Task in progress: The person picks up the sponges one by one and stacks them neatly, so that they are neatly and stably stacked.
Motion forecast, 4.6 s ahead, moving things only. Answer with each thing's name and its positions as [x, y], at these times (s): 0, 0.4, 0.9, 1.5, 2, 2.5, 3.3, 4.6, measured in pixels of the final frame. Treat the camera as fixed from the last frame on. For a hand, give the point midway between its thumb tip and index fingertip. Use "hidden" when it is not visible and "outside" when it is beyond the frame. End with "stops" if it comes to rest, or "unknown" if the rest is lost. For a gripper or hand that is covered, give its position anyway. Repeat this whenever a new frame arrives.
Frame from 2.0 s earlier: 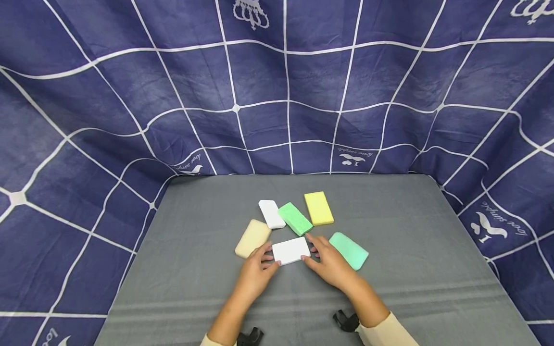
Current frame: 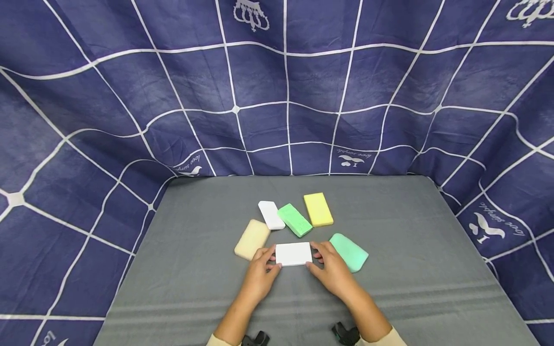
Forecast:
white rectangular sponge: [293, 254] [294, 253] [294, 253] [294, 253] [294, 253] [294, 254] [294, 253] [281, 255]
teal rounded sponge: [349, 252] [349, 252] [343, 250] [344, 251] [344, 251] [343, 252] [333, 247] [303, 250]
right hand: [307, 257] [317, 251] [335, 249] [348, 253] [350, 256] [350, 257] [337, 253] [306, 253]

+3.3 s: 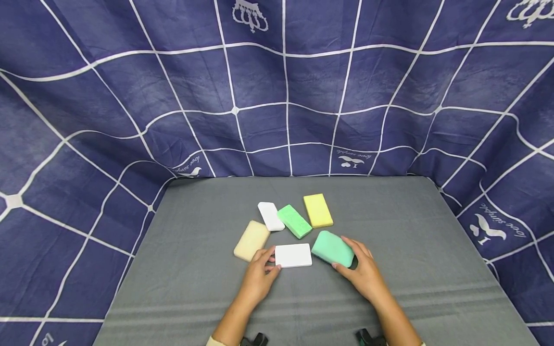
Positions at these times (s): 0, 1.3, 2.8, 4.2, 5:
white rectangular sponge: [293, 255] [280, 256] hidden hidden hidden
teal rounded sponge: [332, 249] [303, 252] [295, 252] stops
right hand: [337, 254] [306, 255] [297, 254] [297, 255] [303, 237]

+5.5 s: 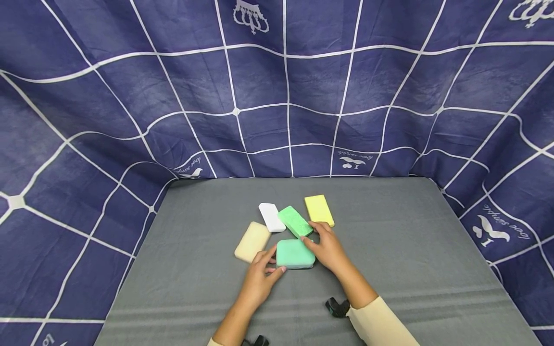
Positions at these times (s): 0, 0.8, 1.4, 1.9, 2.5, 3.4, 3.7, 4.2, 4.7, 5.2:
teal rounded sponge: [295, 254] [295, 253] [295, 253] [296, 254] [295, 254] [295, 256] [294, 260] [295, 264] stops
bright green sponge: [295, 222] [295, 222] [295, 222] [296, 220] [298, 216] [296, 236] [296, 243] [296, 250] stops
right hand: [303, 232] [301, 230] [300, 230] [302, 229] [308, 224] [308, 238] [307, 245] [307, 252] stops

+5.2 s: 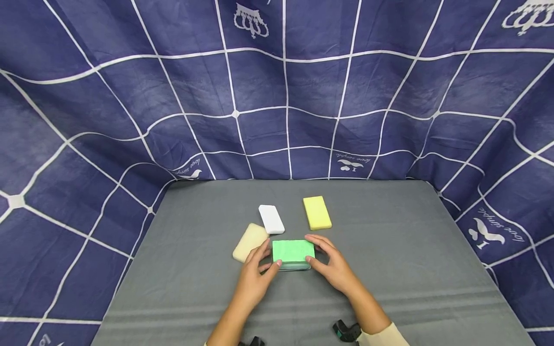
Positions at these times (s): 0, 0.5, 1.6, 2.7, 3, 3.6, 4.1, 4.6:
left hand: [272, 253] [277, 252] [277, 253] [259, 229] [259, 225] [259, 224] [263, 227] [265, 231]

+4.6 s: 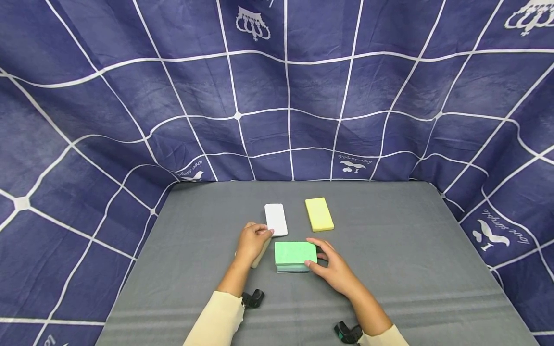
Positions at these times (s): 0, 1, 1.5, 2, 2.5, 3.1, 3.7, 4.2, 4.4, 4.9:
bright green sponge: [296, 253] [296, 253] [296, 253] [295, 254] [296, 260] stops
white rectangular sponge: [276, 219] [273, 214] [276, 217] [284, 228] [293, 244] [296, 249] stops
left hand: [267, 232] [260, 225] [257, 223] [263, 229] [275, 236] [278, 241] [281, 247] [279, 251] [278, 250] [260, 246]

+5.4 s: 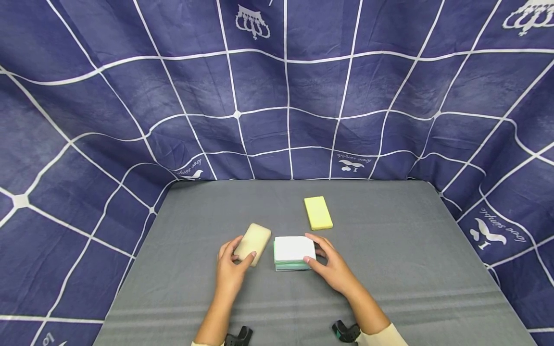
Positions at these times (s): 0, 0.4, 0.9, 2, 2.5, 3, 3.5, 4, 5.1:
beige rounded sponge: [253, 244] [253, 245] [254, 244] [254, 242] [255, 236] [257, 229] [272, 229] [291, 236] [294, 238]
left hand: [244, 248] [243, 252] [244, 256] [240, 255] [236, 250] [236, 244] [250, 242] [269, 244] [274, 246]

